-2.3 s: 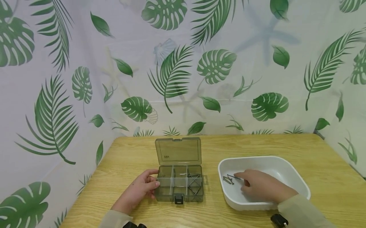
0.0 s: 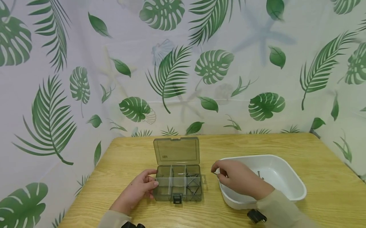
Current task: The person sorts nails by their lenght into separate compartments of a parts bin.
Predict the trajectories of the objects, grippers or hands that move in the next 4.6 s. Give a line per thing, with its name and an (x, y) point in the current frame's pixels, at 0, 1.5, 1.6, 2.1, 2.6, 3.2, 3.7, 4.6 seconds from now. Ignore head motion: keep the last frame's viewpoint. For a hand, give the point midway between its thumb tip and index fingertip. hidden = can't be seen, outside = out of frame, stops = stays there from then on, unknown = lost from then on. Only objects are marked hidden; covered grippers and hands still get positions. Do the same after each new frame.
right hand: (218, 169) (203, 164) (207, 165) (233, 169) (257, 173) (259, 179) stops

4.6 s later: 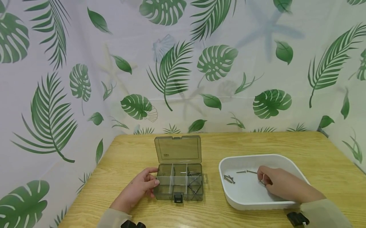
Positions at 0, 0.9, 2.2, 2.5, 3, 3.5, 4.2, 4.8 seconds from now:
dark metal nail: (262, 183) (231, 178) hidden hidden hidden hidden hidden hidden
dark metal nail: (265, 176) (265, 176) (265, 176) (265, 176) (265, 176) (265, 176) (264, 185) (256, 177)
right hand: (261, 177) (231, 173) (194, 174) (208, 170) (243, 167) (263, 171) (266, 178) (256, 173)

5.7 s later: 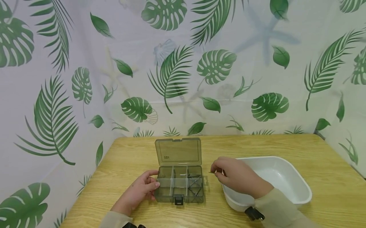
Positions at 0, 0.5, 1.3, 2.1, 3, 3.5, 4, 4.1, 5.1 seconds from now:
dark metal nail: (212, 172) (191, 176) hidden hidden hidden hidden hidden hidden hidden
brassy metal nail: (251, 174) (251, 174) (251, 174) hidden (249, 173) (252, 182) (255, 188) (255, 186) (224, 176)
right hand: (217, 168) (198, 172) (193, 172) (237, 172) (250, 175) (253, 180) (255, 181) (255, 180) (226, 171)

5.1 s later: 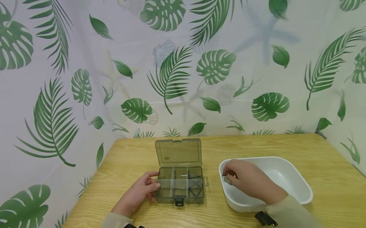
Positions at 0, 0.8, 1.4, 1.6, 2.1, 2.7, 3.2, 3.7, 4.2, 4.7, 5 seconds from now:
brassy metal nail: (224, 177) (188, 175) hidden hidden hidden hidden hidden hidden hidden hidden hidden
brassy metal nail: (241, 174) (241, 174) (241, 174) (241, 174) (241, 174) (241, 174) (240, 173) (241, 178) (243, 188) (240, 181) (234, 178)
right hand: (226, 172) (195, 170) (183, 166) (187, 168) (205, 167) (234, 172) (242, 175) (243, 178) (247, 182) (242, 177) (236, 174)

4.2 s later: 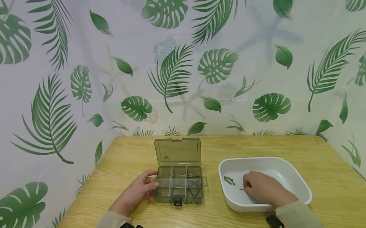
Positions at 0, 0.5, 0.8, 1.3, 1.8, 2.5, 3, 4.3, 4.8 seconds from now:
brassy metal nail: (242, 189) (240, 182) (234, 179) (216, 178) hidden hidden hidden hidden hidden
right hand: (246, 183) (241, 178) (236, 174) (219, 173) (198, 175) (172, 179) (175, 177) (231, 177) (233, 181)

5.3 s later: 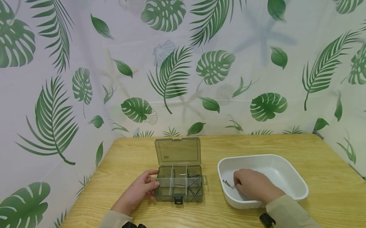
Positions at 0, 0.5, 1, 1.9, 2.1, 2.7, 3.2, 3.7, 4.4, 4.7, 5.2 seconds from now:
brassy metal nail: (235, 186) (229, 179) (207, 178) (175, 186) (177, 189) stops
brassy metal nail: hidden hidden hidden (243, 190) (243, 190) (243, 190) (243, 190) (243, 190) (241, 189) (239, 182) (220, 175)
right hand: (238, 180) (232, 174) (212, 174) (182, 179) (183, 179) (204, 173) (228, 173) (240, 180) (244, 182) (242, 177) (225, 171)

